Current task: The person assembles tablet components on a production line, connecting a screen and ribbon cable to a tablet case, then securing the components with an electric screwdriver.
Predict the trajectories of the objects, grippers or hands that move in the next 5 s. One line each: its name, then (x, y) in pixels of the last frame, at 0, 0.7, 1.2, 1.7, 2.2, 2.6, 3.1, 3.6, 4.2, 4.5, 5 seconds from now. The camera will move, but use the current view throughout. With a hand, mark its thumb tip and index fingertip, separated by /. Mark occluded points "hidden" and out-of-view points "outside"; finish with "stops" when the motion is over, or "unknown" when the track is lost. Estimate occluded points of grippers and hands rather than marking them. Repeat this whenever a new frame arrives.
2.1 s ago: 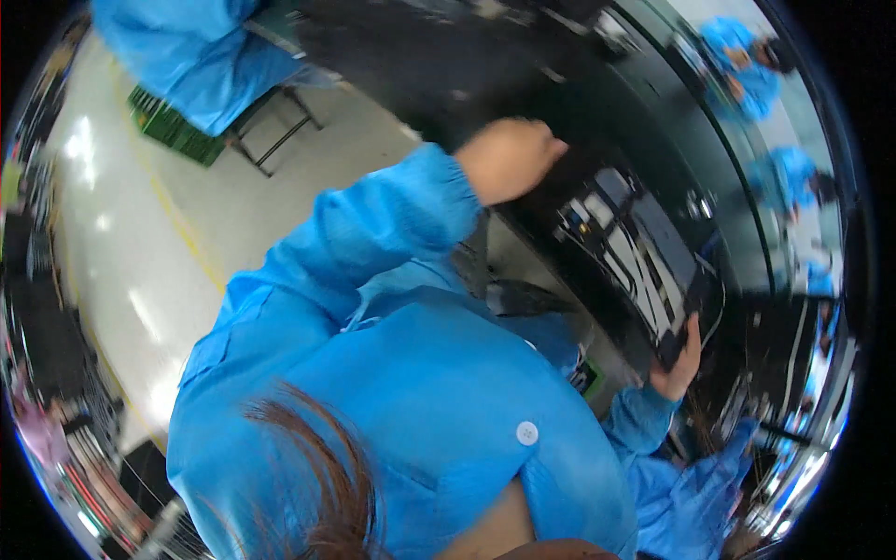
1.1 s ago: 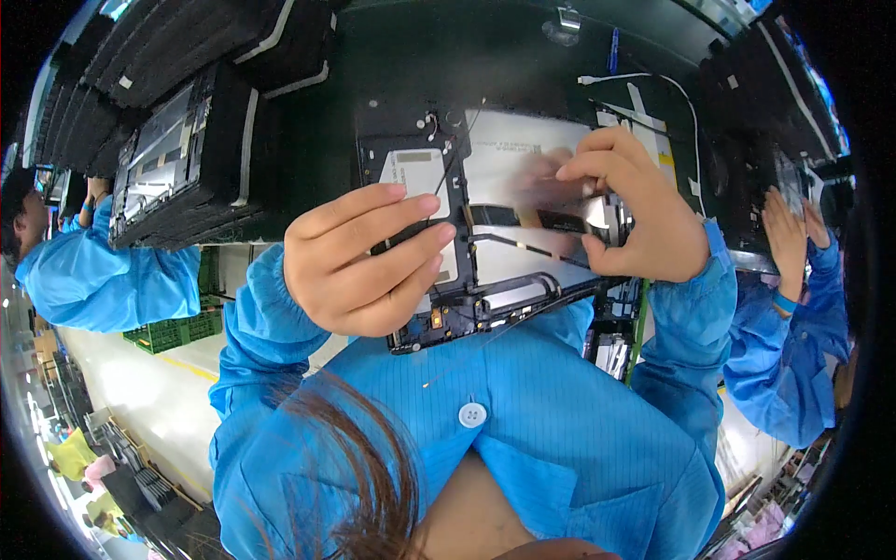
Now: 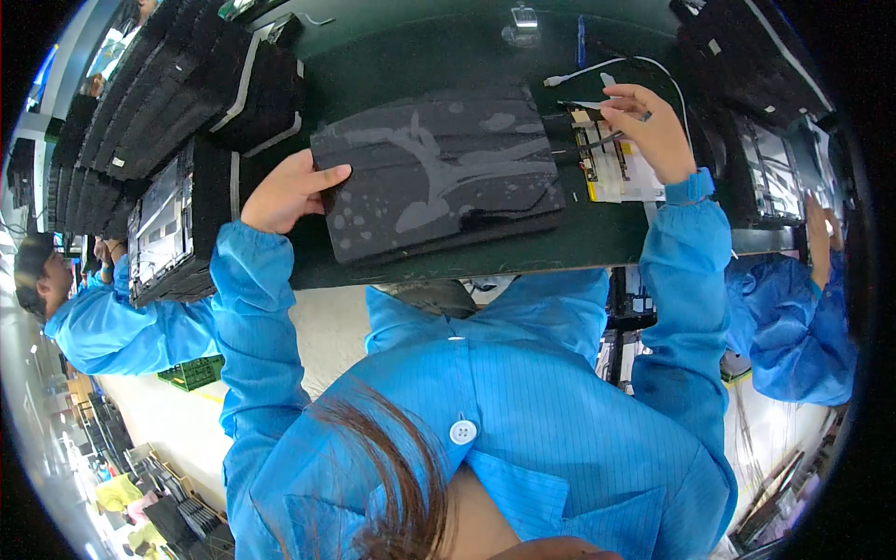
tablet screen assembly with ribbon cables: (438, 171) (417, 143) (417, 143) (417, 143) (417, 143) (417, 143) (417, 143) (417, 143) (417, 143) (429, 144) (470, 169)
clear protective film: (438, 171) (417, 143) (417, 143) (417, 143) (417, 143) (417, 143) (417, 143) (417, 143) (417, 143) (429, 144) (470, 169)
left hand: (346, 158)/(353, 155) (523, 226)/(535, 198) (585, 162)/(577, 142) (564, 150)/(562, 138) (564, 153)/(564, 141) (562, 159)/(565, 148) (552, 155)/(552, 147) (552, 154)/(549, 146) (548, 151)/(545, 133) (428, 114)/(418, 65) (517, 131)/(511, 83)
right hand: (607, 110)/(604, 99) (580, 155)/(585, 151) (605, 156)/(588, 149) (593, 145)/(583, 135) (592, 144)/(576, 135) (591, 149)/(579, 137) (588, 146)/(578, 137) (589, 152)/(585, 141) (587, 153)/(593, 139) (554, 133)/(545, 103) (588, 130)/(578, 125)

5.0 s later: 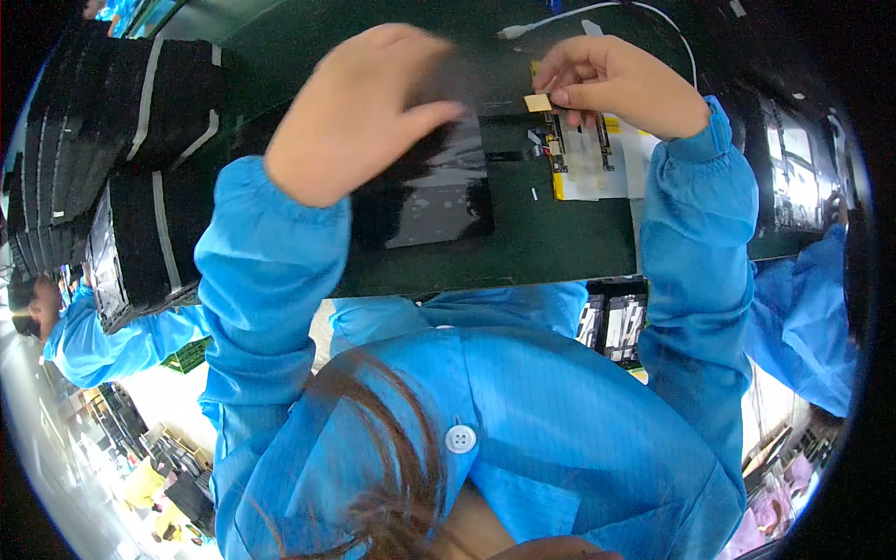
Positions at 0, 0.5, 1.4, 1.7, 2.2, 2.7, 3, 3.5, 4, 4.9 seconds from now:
tablet screen assembly with ribbon cables: (385, 171) (373, 147) stops
clear protective film: (385, 171) (373, 147) stops
left hand: (451, 110)/(442, 45) (552, 112)/(552, 81) (506, 120)/(503, 99) (507, 119)/(504, 100) (511, 121)/(505, 101) (509, 117)/(506, 98) (511, 116)/(507, 98) (517, 119)/(514, 99) (518, 119)/(518, 100) (346, 112)/(333, 63)
right hand: (555, 101)/(543, 93) (558, 83)/(556, 88) (545, 92)/(563, 92) (548, 93)/(562, 96) (549, 91)/(563, 95) (547, 88)/(564, 92) (548, 89)/(564, 94) (553, 97)/(567, 93) (559, 112)/(566, 92) (569, 101)/(584, 92)

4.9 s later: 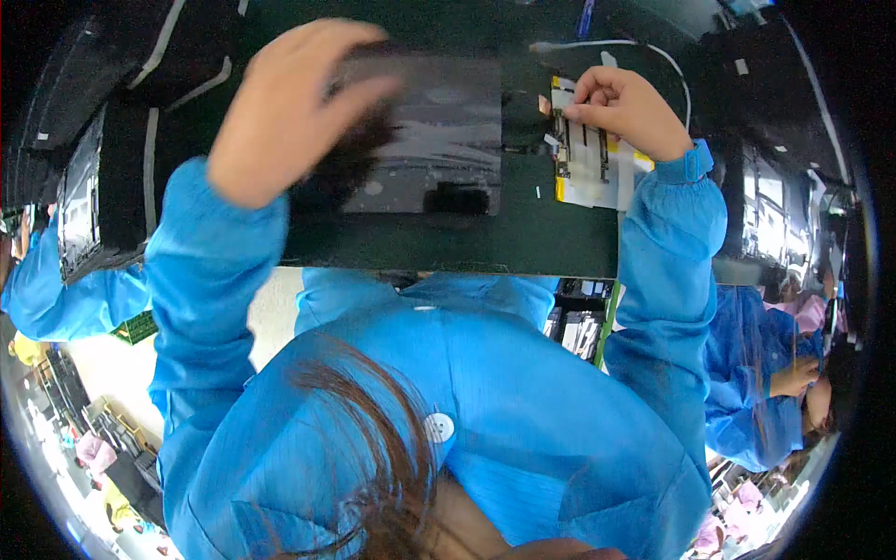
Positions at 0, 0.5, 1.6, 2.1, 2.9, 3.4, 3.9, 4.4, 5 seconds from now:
tablet screen assembly with ribbon cables: (399, 136) (413, 136) (418, 89) (380, 83) (364, 87) (374, 86) (380, 86) (368, 79) (382, 82)
clear protective film: (399, 136) (413, 136) (418, 89) (380, 83) (364, 87) (374, 86) (380, 86) (368, 79) (382, 82)
left hand: (373, 84)/(371, 35) (289, 119)/(291, 92) (297, 12)/(344, 19) (273, 14)/(320, 19) (265, 10)/(306, 0) (290, 13)/(317, 5) (301, 16)/(317, 8) (286, 19)/(315, 6) (310, 69)/outside
right hand: (571, 116)/(585, 110) (614, 90)/(611, 85) (386, 217)/(418, 142) (353, 232)/(362, 171) (371, 219)/(386, 193) (341, 167)/(357, 137) (323, 64)/(330, 42) (328, 34)/(312, 20) (249, 253)/(246, 232)

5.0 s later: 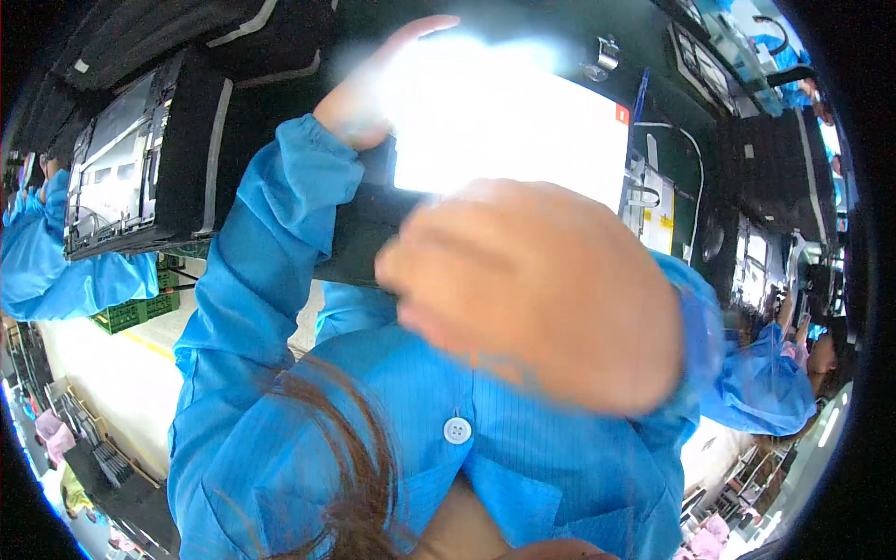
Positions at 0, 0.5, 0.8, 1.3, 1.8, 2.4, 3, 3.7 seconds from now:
tablet screen assembly with ribbon cables: (511, 133) (510, 136) (522, 137) (515, 134) (513, 135) (509, 142) (521, 130) (486, 130)
clear protective film: (511, 133) (510, 136) (522, 137) (515, 134) (513, 135) (531, 157) (525, 130) (603, 156)
left hand: (445, 95)/(453, 22) (448, 103)/(467, 14) (458, 100)/(453, 21) (437, 46)/(447, 16) (433, 80)/(446, 40) (390, 38)/(431, 30) (455, 69)/(456, 26) (406, 16)/(449, 30)
right hand: (427, 268)/(425, 246) (555, 436)/(530, 406) (629, 494)/(588, 431) (626, 175)/(626, 110) (694, 61)/(618, 50) (619, 246)/(605, 222) (481, 152)/(491, 128) (768, 136)/(747, 159)

